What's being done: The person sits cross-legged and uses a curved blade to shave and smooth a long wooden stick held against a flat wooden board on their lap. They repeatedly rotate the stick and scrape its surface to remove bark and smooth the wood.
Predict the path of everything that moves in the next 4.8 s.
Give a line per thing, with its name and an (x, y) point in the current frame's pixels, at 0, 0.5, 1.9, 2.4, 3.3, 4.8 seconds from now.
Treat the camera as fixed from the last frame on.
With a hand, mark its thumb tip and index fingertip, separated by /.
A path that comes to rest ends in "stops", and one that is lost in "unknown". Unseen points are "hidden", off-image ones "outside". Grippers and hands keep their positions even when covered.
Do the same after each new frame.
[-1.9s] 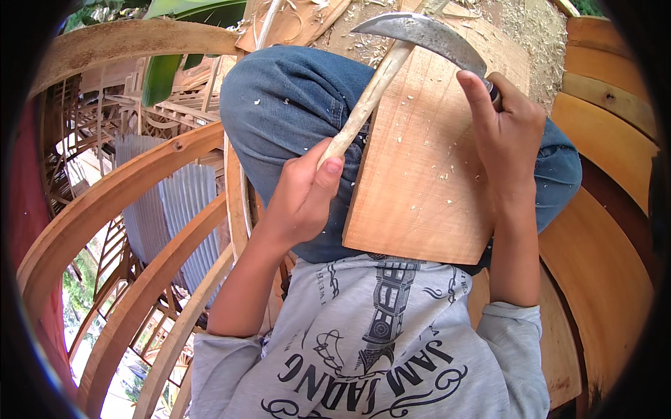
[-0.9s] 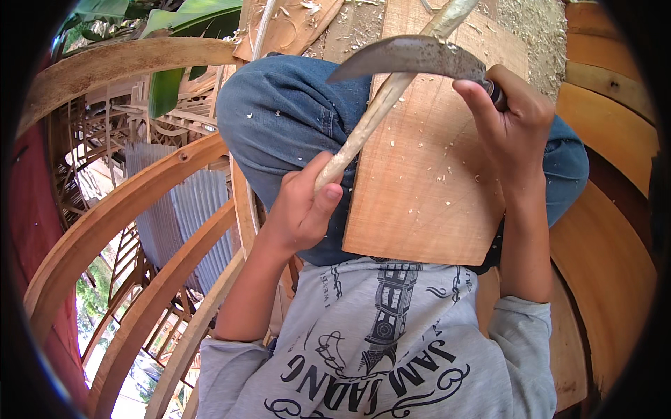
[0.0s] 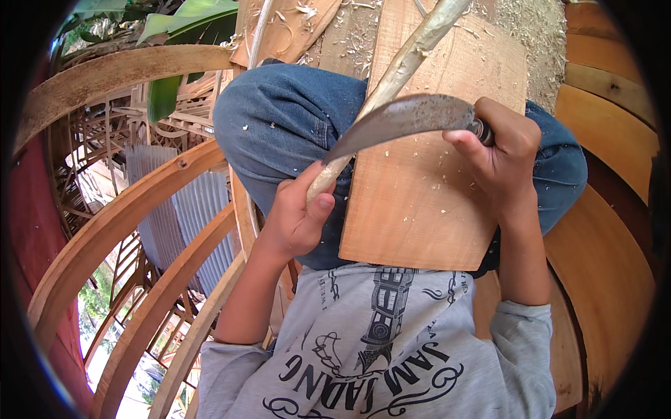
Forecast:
long wooden stick: (396, 75) (455, 82) (410, 24) (434, 31) (389, 23) (447, 52)
curved knife with wooden handle: (421, 113) (526, 59) (620, 66) (601, 41) (466, 12) (613, 67)
left hand: (332, 197)/(324, 196) (343, 201)/(331, 201) (305, 189)/(304, 210) (317, 199)/(308, 210) (322, 183)/(317, 198) (329, 209)/(318, 214)
right hand: (433, 133)/(484, 132) (518, 85)/(559, 124) (605, 76)/(590, 112) (594, 52)/(587, 99) (484, 20)/(522, 63) (615, 91)/(563, 84)

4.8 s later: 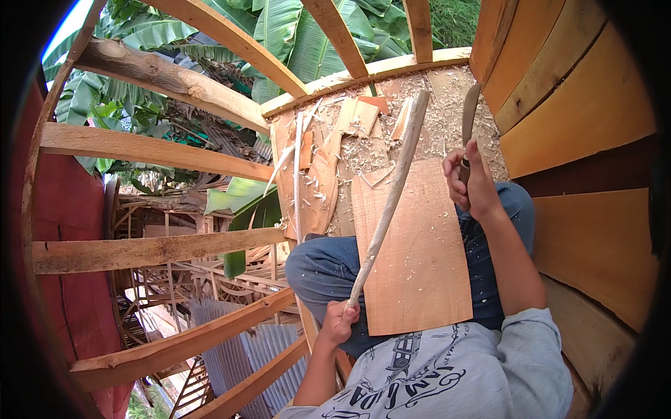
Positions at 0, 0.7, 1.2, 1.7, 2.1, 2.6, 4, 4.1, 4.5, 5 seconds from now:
long wooden stick: (394, 197) (420, 248) (403, 225) (426, 243) (386, 236) (413, 249) (434, 261) (405, 251) (412, 260) (399, 261)
curved knife with wooden handle: (469, 120) (472, 173) (415, 247) (473, 161) (398, 267) (449, 189) (517, 147) (493, 177) (435, 241) (451, 207)
left hand: (355, 308)/(355, 318) (394, 323)/(390, 287) (395, 290)/(394, 287) (407, 311)/(405, 312) (387, 296)/(385, 309) (410, 311)/(404, 319) (416, 319)/(407, 317) (406, 310)/(397, 309) (417, 311)/(405, 305) (404, 307)/(400, 310)
right hand: (476, 137)/(449, 171) (429, 218)/(415, 229) (420, 262)/(462, 247) (471, 179)/(491, 191) (403, 276)/(449, 257) (451, 197)/(488, 201) (504, 172)/(527, 195) (485, 205)/(510, 218) (435, 250)/(484, 233) (462, 221)/(486, 231)

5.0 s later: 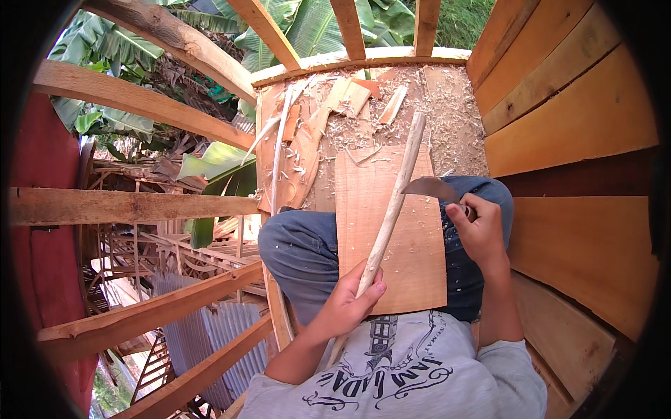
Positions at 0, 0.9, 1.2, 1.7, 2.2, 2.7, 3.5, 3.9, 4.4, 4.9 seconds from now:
long wooden stick: (383, 237) (397, 224) (396, 211) (393, 197) (400, 199) (407, 195) (401, 201) (399, 199) (411, 201) (421, 205)
curved knife with wooden handle: (437, 190) (421, 221) (404, 236) (397, 224) (426, 180) (408, 213) (401, 225) (399, 216) (411, 216) (422, 224)
left hand: (385, 284)/(379, 287) (378, 293)/(374, 296) (377, 289)/(378, 287) (378, 276)/(378, 269) (381, 279)/(379, 272) (388, 279)/(386, 264) (377, 280)/(385, 272) (376, 276)/(381, 265) (378, 281)/(384, 267) (382, 289)/(386, 269)
right hand: (448, 204)/(469, 218) (420, 239)/(435, 244) (409, 249)/(449, 245) (403, 245)/(439, 243) (425, 206)/(454, 214) (410, 237)/(441, 239) (422, 254)/(435, 241) (424, 261)/(422, 244) (432, 256)/(428, 240) (437, 258)/(430, 244)

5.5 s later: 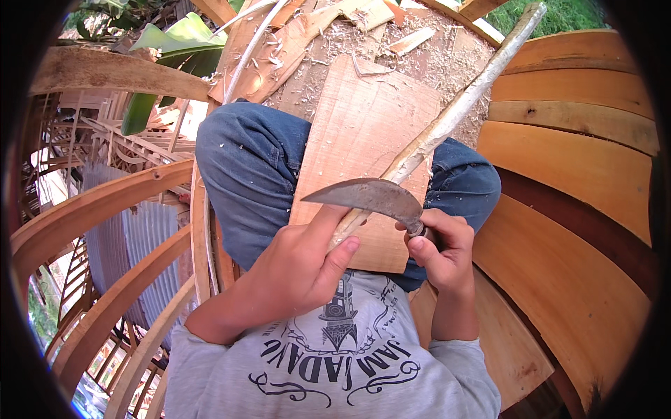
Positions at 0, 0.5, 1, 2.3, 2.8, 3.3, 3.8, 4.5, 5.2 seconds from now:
long wooden stick: (423, 147) (440, 147) (440, 147) (414, 153) (350, 141) (348, 146) (325, 144) (304, 146) (409, 154)
curved knife with wooden handle: (382, 197) (425, 169) (430, 174) (549, 170) (443, 173) (370, 190) (356, 195) (340, 185) (454, 156)
left hand: (346, 239)/(357, 215) (360, 247)/(363, 219) (365, 244)/(374, 229) (358, 254)/(361, 247) (362, 238)/(354, 210) (388, 227)/(378, 208) (381, 224)/(375, 199) (371, 219)/(368, 193) (346, 236)/(346, 228)
right hand: (416, 234)/(413, 215) (426, 218)/(437, 197) (424, 237)/(430, 217) (480, 198)/(481, 215) (402, 218)/(414, 227) (369, 232)/(384, 235) (364, 235)/(379, 237) (361, 236)/(374, 228) (401, 220)/(410, 211)

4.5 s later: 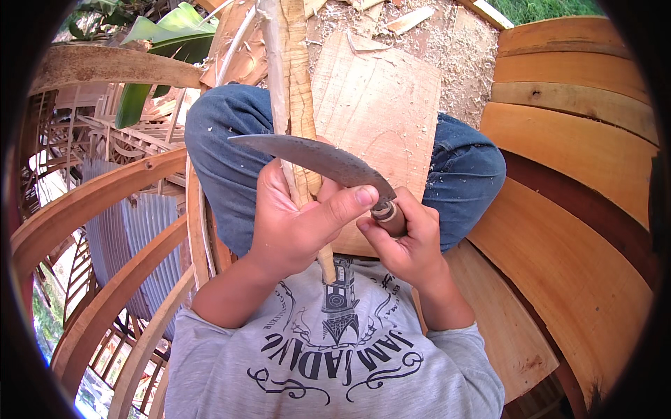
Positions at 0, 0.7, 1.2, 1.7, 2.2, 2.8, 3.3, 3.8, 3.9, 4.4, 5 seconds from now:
long wooden stick: (294, 120) (410, 131) (409, 139) (393, 128) (410, 134) (418, 128) (422, 129) (417, 131) stops
curved knife with wooden handle: (335, 164) (458, 134) (393, 165) (368, 184) (407, 169) (415, 153) (422, 148) (536, 143) (468, 158) (471, 160) (404, 160)
left hand: (369, 199)/(365, 171) (342, 219)/(342, 210) (338, 230)/(340, 210) (331, 237)/(334, 217) (333, 244)/(333, 218) (343, 237)/(344, 212) (356, 239)/(354, 212) (375, 242)/(372, 217) (367, 226)/(362, 201) (362, 231)/(354, 204) (355, 226)/(346, 198)
right hand: (359, 219)/(372, 211) (402, 202)/(411, 193) (392, 220)/(397, 198) (393, 221)/(399, 197) (395, 227)/(402, 202) (410, 215)/(420, 193) (425, 213)/(435, 189) (490, 185)/(491, 176) (450, 204)/(451, 191) (451, 204)/(456, 195) (439, 198)/(445, 186)

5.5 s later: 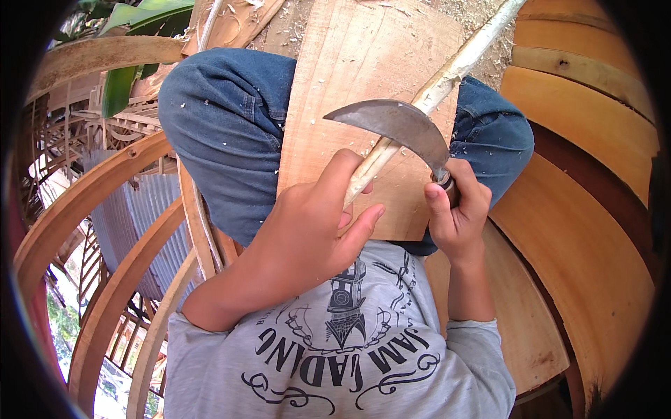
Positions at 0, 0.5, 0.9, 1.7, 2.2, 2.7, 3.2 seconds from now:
long wooden stick: (434, 92) (425, 98) (425, 99) (439, 102) (447, 103) (439, 108) (331, 99)
curved knife with wooden handle: (409, 127) (444, 87) (441, 95) (469, 100) (581, 142) (492, 112) (387, 108)
left hand: (375, 209)/(363, 182) (375, 213)/(365, 181) (379, 214)/(368, 183) (387, 234)/(374, 198) (383, 237)/(367, 206) (354, 224)/(339, 204) (253, 188)/(242, 181)
right hand: (432, 172)/(442, 157) (440, 159)/(449, 149) (431, 160)/(439, 151) (448, 167)/(459, 157) (524, 171)/(515, 166) (480, 163)/(471, 172) (390, 159)/(411, 164)

